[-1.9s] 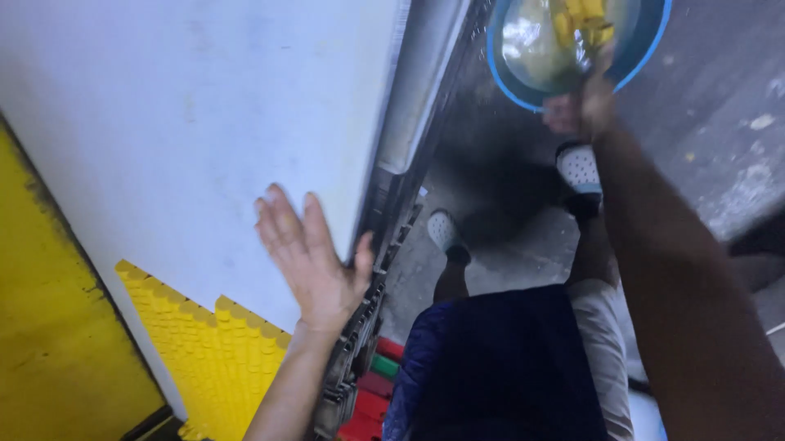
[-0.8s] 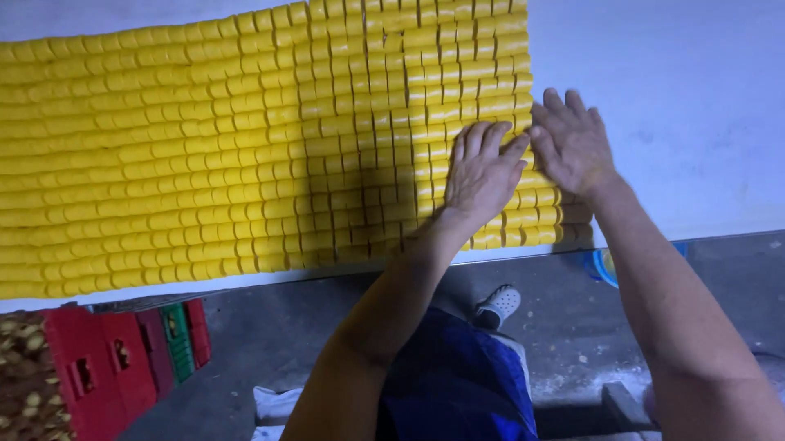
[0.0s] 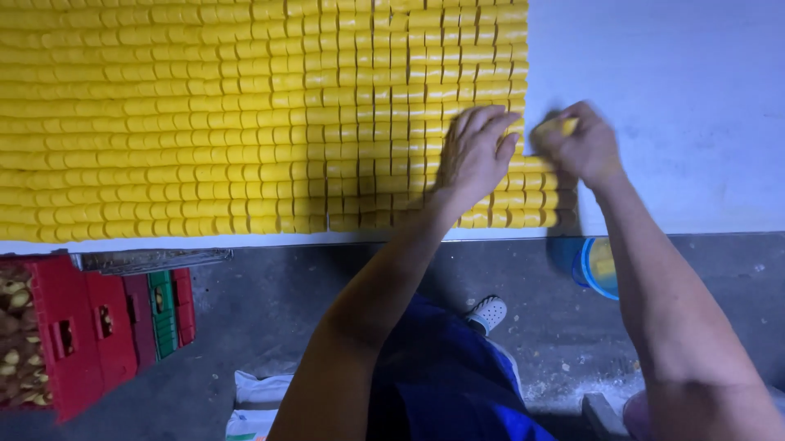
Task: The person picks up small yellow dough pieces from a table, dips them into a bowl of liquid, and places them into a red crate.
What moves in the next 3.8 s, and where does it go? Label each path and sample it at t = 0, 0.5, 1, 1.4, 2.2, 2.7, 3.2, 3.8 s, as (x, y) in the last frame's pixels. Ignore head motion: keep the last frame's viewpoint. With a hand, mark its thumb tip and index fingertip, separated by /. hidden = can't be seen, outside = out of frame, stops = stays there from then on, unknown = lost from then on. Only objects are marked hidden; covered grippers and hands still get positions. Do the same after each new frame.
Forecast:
bunch of yellow dough pieces: (556, 129) (505, 168) (501, 177) (451, 184) (484, 227) (518, 241) (632, 331) (611, 262)
left hand: (514, 139)/(517, 120) (515, 150)/(508, 146) (509, 155)/(503, 152) (440, 160)/(447, 134) (481, 191)/(507, 197) (532, 208)/(551, 213) (738, 323)/(756, 259) (705, 257)/(758, 213)
right hand: (546, 138)/(558, 123) (533, 152)/(529, 137) (525, 187)/(533, 164) (486, 135)/(486, 113) (532, 230)/(524, 170) (641, 238)/(651, 229) (699, 341)/(663, 301) (622, 289)/(623, 286)

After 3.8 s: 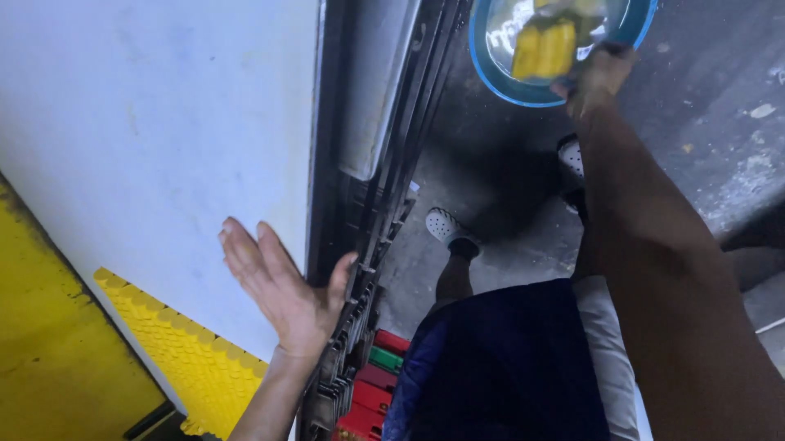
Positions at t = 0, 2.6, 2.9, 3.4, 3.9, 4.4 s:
blue plastic bowl: (561, 34) (438, 240) stops
bunch of yellow dough pieces: hidden hidden hidden (105, 301) (105, 301) (109, 351)
left hand: (353, 256)/(262, 227) (247, 419)/(230, 407) (196, 438)/(190, 425) (130, 332)/(92, 322) (124, 299)/(99, 290) (81, 374)/(91, 329)

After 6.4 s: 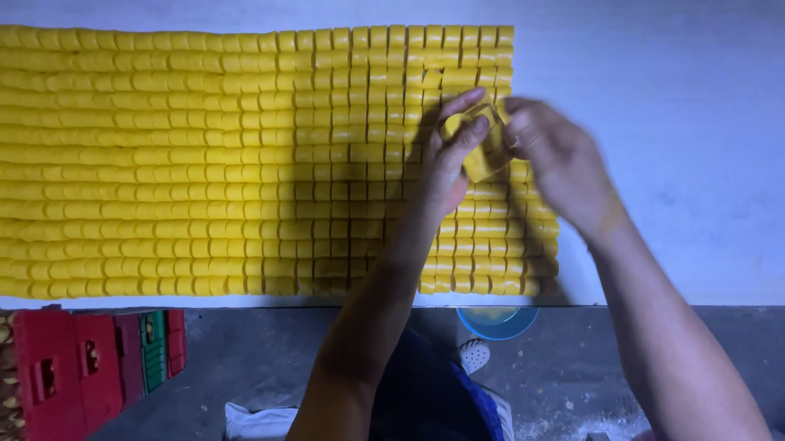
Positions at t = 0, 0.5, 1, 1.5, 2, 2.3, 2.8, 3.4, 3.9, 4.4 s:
bunch of yellow dough pieces: (478, 142) (459, 207) (470, 217) (729, 436) (718, 417) (614, 350) (613, 333) hidden hidden hidden
bunch of yellow dough pieces: hidden hidden hidden hidden (513, 220) (513, 220) (513, 220) (513, 220) (513, 220) (509, 201)
left hand: (477, 125)/(479, 93) (458, 152)/(481, 143) (465, 148)/(492, 136) (649, 351)/(662, 307) (612, 434)/(643, 392) (622, 332)/(645, 292) (591, 299)/(622, 272) (588, 305)/(613, 291) (478, 215)/(487, 196) (485, 213)/(491, 195)
right hand: (517, 119)/(506, 106) (509, 174)/(516, 141) (487, 198)/(498, 187) (648, 344)/(623, 280) (552, 391)/(531, 366) (507, 316)/(498, 319) (473, 346)/(463, 346) (633, 300)/(638, 283) (493, 217)/(497, 186) (499, 217)/(508, 186)

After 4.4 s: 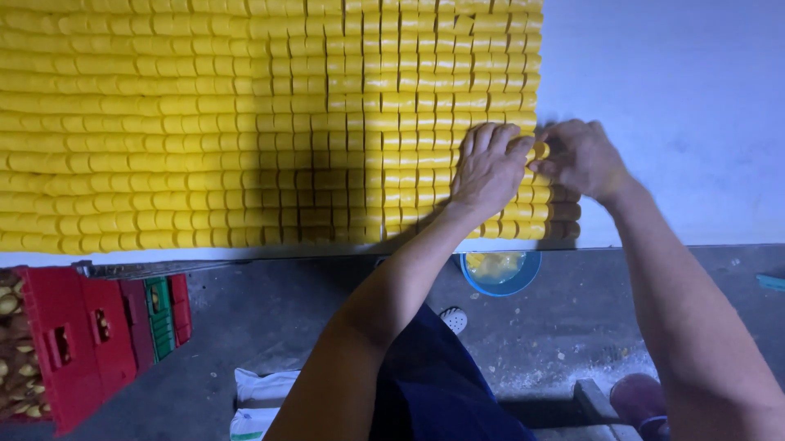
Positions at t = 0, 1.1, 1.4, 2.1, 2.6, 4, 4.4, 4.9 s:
bunch of yellow dough pieces: (541, 153) (511, 192) (509, 185) (503, 242) (581, 327) (516, 251) hidden hidden
left hand: (521, 164)/(529, 145) (527, 180)/(511, 164) (527, 175)/(513, 156) (533, 215)/(520, 197) (643, 334)/(650, 278) (569, 182)/(586, 168) (478, 0)/outside outside
right hand: (532, 168)/(540, 139) (531, 204)/(541, 172) (558, 176)/(574, 168) (535, 246)/(555, 218) (604, 316)/(579, 282) (608, 248)/(612, 244) outside (485, 11)/outside

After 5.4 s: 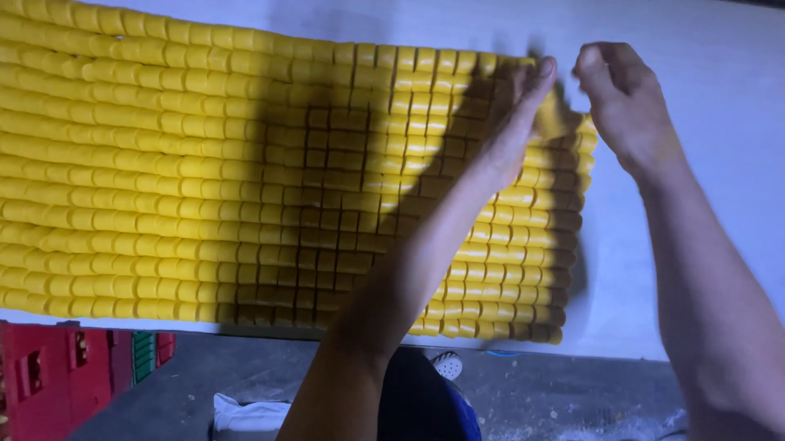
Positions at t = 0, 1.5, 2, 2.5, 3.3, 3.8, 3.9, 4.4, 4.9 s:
bunch of yellow dough pieces: (547, 113) (509, 182) (516, 190) (499, 237) (500, 245) (481, 257) (477, 239) outside (513, 347)
left hand: (550, 73)/(551, 71) (514, 147)/(533, 140) (522, 173)/(535, 140) (502, 216)/(513, 199) (498, 223)/(512, 205) (479, 241)/(484, 234) (446, 245)/(453, 238) outside/(734, 440) (673, 369)/(708, 322)
right hand: (580, 60)/(588, 57) (539, 184)/(545, 157) (614, 139)/(620, 127) (528, 224)/(537, 190) (581, 207)/(579, 181) (518, 273)/(524, 249) (534, 266)/(547, 250) outside/(711, 422) (543, 350)/(538, 349)

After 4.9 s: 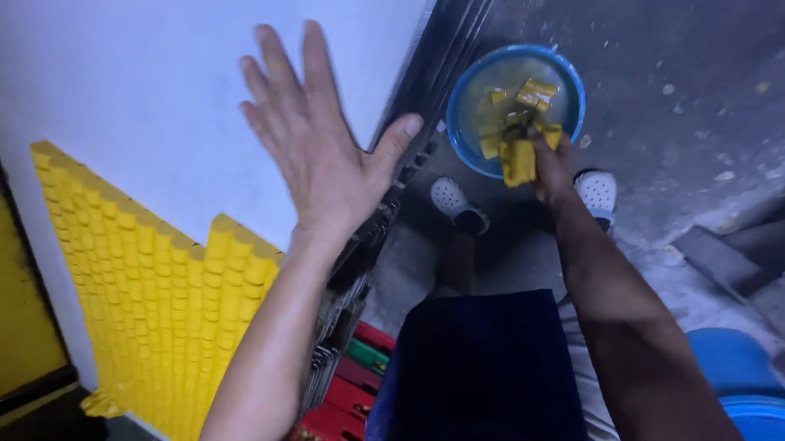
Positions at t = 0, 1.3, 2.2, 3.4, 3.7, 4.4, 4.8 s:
bunch of yellow dough pieces: (525, 154) (285, 326) (285, 326) hidden hidden hidden hidden
bunch of yellow dough pieces: (245, 255) (245, 255) (252, 297) (70, 229) (69, 224) (67, 266) (58, 285)
left hand: (402, 113)/(305, 32) (224, 290)/(202, 279) (167, 316)/(190, 279) outside/(7, 210) outside/(16, 205) (7, 311)/(25, 258) (4, 329)/(10, 281)
right hand: (531, 130)/(535, 129) (215, 269)/(211, 238) (263, 285)/(207, 256) (14, 186)/(44, 167) (72, 182)/(60, 158) (24, 229)/(43, 194) (110, 221)/(105, 201)

